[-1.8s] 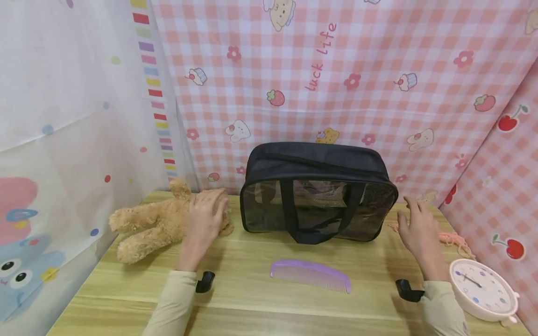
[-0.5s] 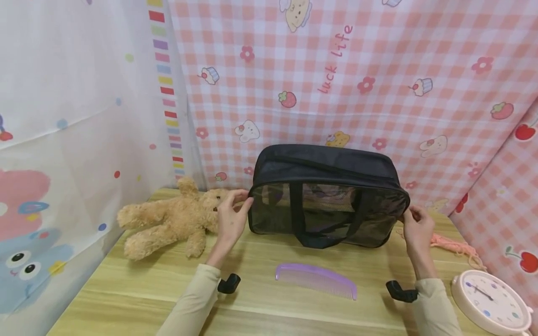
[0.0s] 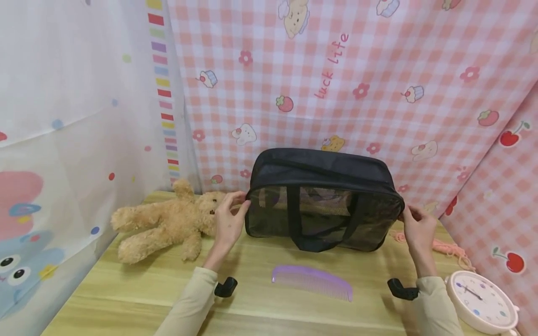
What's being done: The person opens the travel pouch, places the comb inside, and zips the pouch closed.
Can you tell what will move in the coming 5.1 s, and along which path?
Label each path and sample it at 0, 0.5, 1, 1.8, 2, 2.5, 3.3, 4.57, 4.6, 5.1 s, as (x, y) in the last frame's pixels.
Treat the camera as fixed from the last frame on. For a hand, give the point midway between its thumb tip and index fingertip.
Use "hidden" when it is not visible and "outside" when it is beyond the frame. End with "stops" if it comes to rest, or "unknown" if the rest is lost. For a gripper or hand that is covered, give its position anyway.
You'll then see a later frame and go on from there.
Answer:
right hand: (393, 202) (396, 199) (401, 188) (394, 178) (392, 177) (382, 172) (366, 165) (321, 156) (319, 155) (285, 155)

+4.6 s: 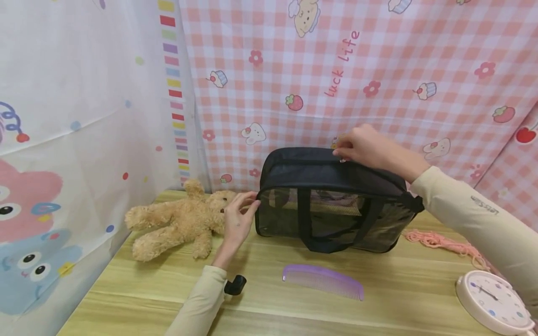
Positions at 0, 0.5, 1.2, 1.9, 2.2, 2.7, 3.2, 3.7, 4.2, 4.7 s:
right hand: (330, 154) (296, 154) (266, 157) (267, 154) (271, 152) (286, 167) (312, 203) (326, 231) (333, 243) (323, 262)

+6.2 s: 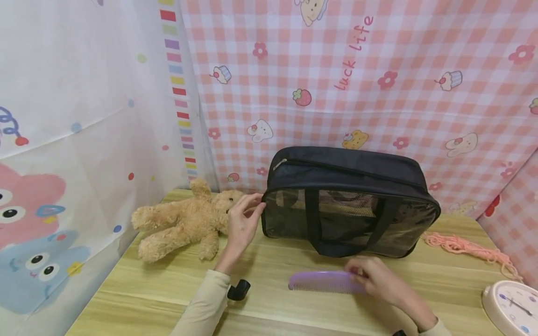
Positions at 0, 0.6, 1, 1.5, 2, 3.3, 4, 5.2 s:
purple plastic comb: (331, 282) (326, 278) (328, 270) (344, 259) (355, 230) (386, 168) (393, 174) (386, 177)
right hand: (343, 270) (340, 267) (343, 261) (361, 252) (378, 228) (413, 168) (414, 168) (393, 169)

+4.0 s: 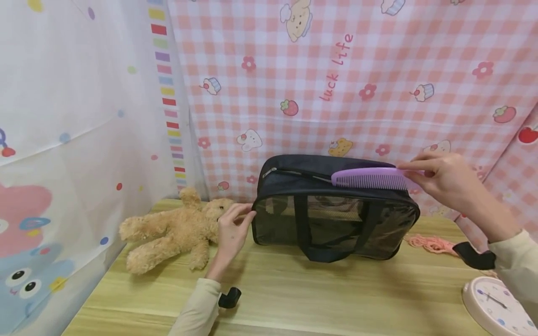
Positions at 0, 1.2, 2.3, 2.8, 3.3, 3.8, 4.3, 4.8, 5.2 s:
purple plastic comb: (375, 178) (370, 181) (349, 227) stops
right hand: (394, 172) (375, 174) (367, 191) (362, 183) (332, 165) (288, 154) (258, 172) (263, 176) (265, 172)

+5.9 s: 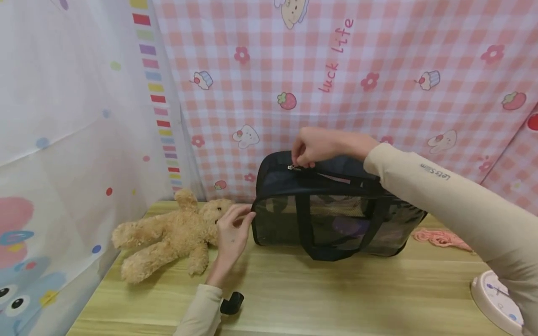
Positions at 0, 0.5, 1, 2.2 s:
right hand: (294, 164) (319, 164) (336, 165) (421, 187)

